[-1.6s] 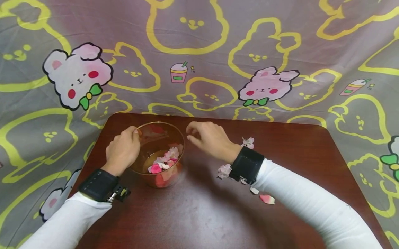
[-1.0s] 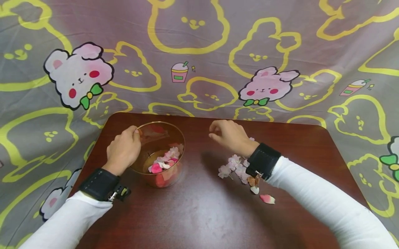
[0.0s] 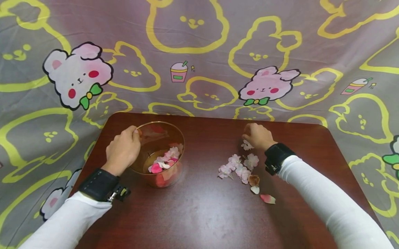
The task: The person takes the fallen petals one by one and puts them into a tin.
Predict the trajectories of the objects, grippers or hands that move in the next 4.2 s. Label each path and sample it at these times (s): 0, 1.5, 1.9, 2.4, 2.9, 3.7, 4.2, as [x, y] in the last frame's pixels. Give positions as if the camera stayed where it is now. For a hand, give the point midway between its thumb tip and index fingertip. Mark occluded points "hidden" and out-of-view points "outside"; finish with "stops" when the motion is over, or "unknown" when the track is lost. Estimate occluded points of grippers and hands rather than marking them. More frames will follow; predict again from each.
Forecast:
small pale pink blossom: [247, 145] [233, 138] [221, 138] [200, 139] [176, 146] hidden hidden
right hand: [234, 134] [225, 133] [213, 133] [193, 132] [172, 139] [182, 144] [221, 162]

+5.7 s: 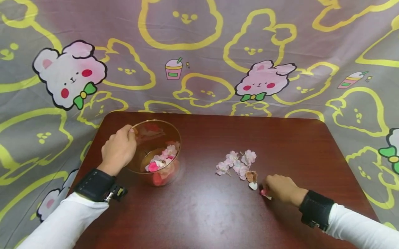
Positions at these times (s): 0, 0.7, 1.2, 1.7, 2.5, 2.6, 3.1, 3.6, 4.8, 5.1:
pink and white rose petal: [265, 194] [245, 172] [220, 160] [195, 158] [164, 148] [158, 150] hidden hidden hidden hidden
right hand: [254, 192] [234, 175] [209, 161] [186, 157] [158, 146] [157, 145] [167, 145] [190, 142] [236, 151] [240, 156]

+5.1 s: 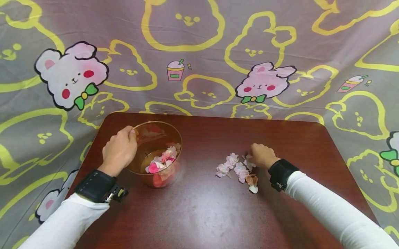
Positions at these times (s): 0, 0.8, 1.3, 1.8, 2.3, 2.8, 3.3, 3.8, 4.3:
pale pink blossom: [249, 161] [243, 149] [228, 144] [211, 142] [185, 143] [169, 149] hidden hidden hidden
right hand: [240, 157] [233, 144] [218, 138] [201, 136] [177, 137] [163, 145] [170, 144] [195, 142] [206, 154]

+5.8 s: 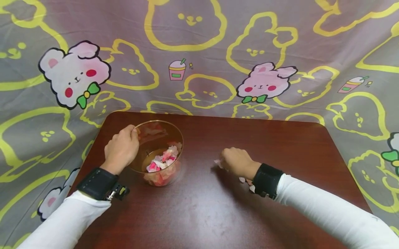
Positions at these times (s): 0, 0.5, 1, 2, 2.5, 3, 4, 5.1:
pale pink blossom: [219, 164] [219, 151] [215, 142] [164, 141] [156, 144] hidden hidden hidden
right hand: [213, 163] [210, 150] [205, 143] [160, 143] [155, 144] [159, 141] [212, 137] [223, 156]

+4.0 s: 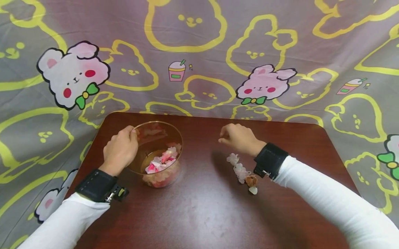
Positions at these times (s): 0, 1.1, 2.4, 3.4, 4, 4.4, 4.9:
pale pink blossom: [233, 159] [232, 159] [204, 144] [170, 146] [173, 143] stops
right hand: [211, 138] [222, 158] [195, 143] [166, 144] [162, 144] [177, 137] [201, 142]

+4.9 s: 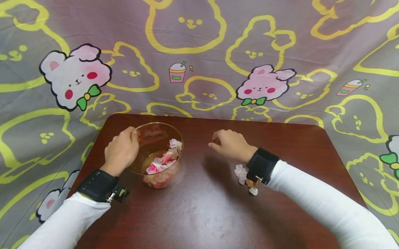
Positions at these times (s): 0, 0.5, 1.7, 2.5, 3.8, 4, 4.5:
pale pink blossom sprig: [241, 173] [241, 173] [239, 171] [221, 149] [169, 138] [169, 141] [160, 161]
dried brown petal: [251, 183] [251, 183] [246, 184] [223, 163] [187, 171] stops
right hand: [201, 142] [215, 153] [230, 162] [215, 141] [168, 128] [167, 131] [164, 134]

